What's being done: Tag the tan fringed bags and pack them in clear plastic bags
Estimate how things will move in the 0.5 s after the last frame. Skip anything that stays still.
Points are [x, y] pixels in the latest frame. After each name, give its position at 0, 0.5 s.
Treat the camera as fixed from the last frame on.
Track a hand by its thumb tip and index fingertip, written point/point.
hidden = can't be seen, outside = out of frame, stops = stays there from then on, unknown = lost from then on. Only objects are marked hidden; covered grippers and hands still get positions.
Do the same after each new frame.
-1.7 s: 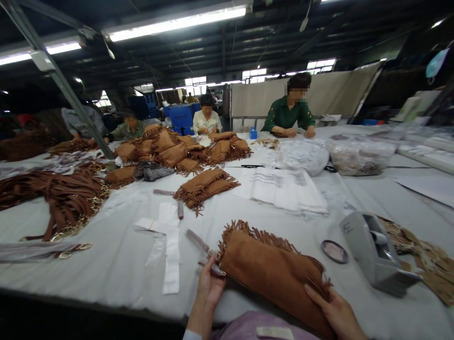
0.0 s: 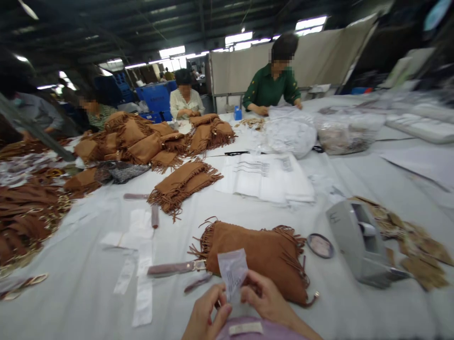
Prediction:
left hand: [229, 303]/[227, 310] [193, 264]/[194, 259]
right hand: [240, 290]/[233, 282] [318, 232]/[320, 218]

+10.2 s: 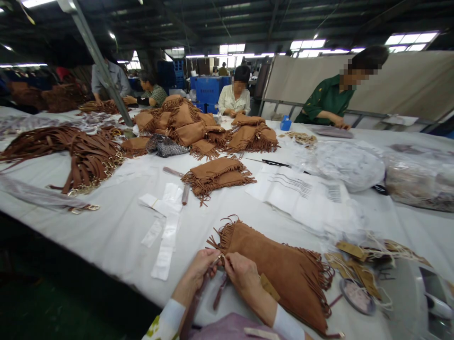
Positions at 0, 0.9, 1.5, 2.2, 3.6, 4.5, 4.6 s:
tan fringed bag: [273, 272] [277, 268] [277, 266] [277, 268] [278, 270] [260, 267] [256, 268]
brown paper hang tag with string: [269, 287] [227, 245] [247, 279] [236, 281] [193, 243] stops
left hand: [223, 251]/[222, 259] [222, 229]/[221, 234] [230, 247]/[227, 250] [219, 243]/[217, 239] [212, 266]/[210, 262] [205, 272]/[202, 279] [207, 272]/[206, 278]
right hand: [227, 258]/[227, 265] [225, 244]/[223, 249] [229, 243]/[229, 250] [247, 286]/[228, 271] [262, 271]/[256, 262] [292, 286]/[295, 284] [299, 293]/[304, 287]

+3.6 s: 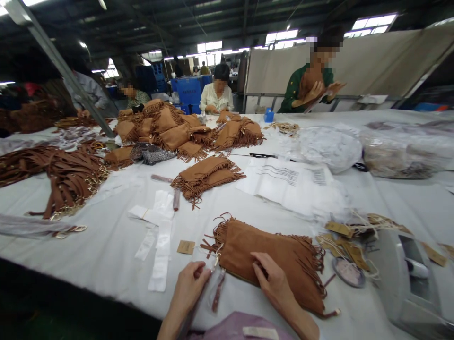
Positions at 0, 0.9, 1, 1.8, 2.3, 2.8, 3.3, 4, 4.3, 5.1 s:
tan fringed bag: [268, 260] [251, 260] [248, 261] [253, 262] [242, 262] [248, 258] [247, 254] [246, 251] [247, 251] [251, 251]
brown paper hang tag with string: [186, 247] [186, 247] [186, 247] [186, 247] [186, 247] [186, 247] [218, 211] hidden hidden [221, 212]
left hand: [206, 268]/[204, 264] [200, 275]/[198, 283] [202, 275]/[202, 280] [204, 258]/[206, 264] [216, 253]/[209, 239] [223, 231]/[219, 214] [219, 228]/[223, 213] [216, 214]/[219, 200] [217, 211]/[214, 195] [200, 219]/[198, 234]
right hand: [254, 263]/[248, 256] [284, 272]/[288, 269] [291, 277]/[296, 271] [294, 276]/[297, 267] [293, 260]/[298, 246] [282, 240]/[283, 225] [276, 236]/[272, 223] [277, 233]/[276, 222] [277, 233]/[276, 223] [308, 240]/[306, 238]

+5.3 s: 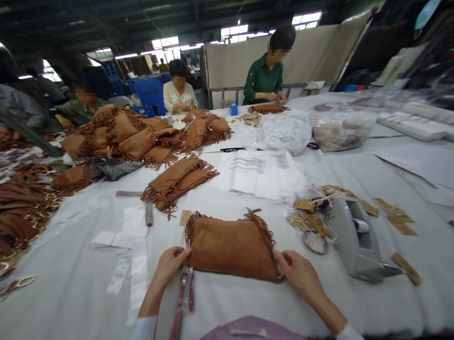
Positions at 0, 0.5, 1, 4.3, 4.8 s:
tan fringed bag: [231, 246] [235, 247] [234, 249] [246, 251] [241, 244]
brown paper hang tag with string: [186, 217] [186, 217] [186, 217] hidden [233, 241]
left hand: [194, 246]/[189, 255] [199, 247]/[197, 253] [194, 254]/[202, 252] [212, 248]/[208, 230] [234, 246]/[228, 230]
right hand: [278, 250]/[283, 264] [273, 252]/[281, 264] [277, 258]/[274, 253] [287, 245]/[278, 229] [257, 245]/[259, 231]

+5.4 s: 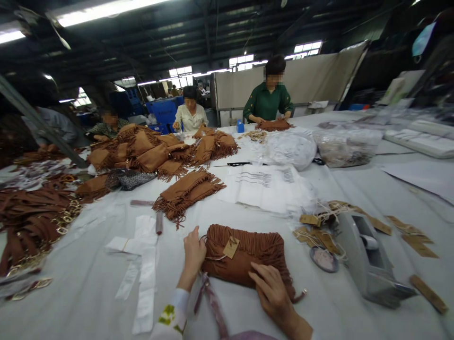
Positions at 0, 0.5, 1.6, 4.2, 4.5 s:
tan fringed bag: [245, 256] [244, 259] [245, 258] [263, 251] [263, 251]
clear plastic packing bag: [268, 187] [268, 187] [268, 187] [278, 189] [300, 187]
left hand: [201, 240]/[202, 231] [206, 240]/[208, 244] [201, 313]/[205, 282] unknown
right hand: [260, 280]/[250, 273] [264, 263]/[262, 254] [261, 287]/[254, 270] [304, 189]/[308, 192] [323, 175]/[321, 182]

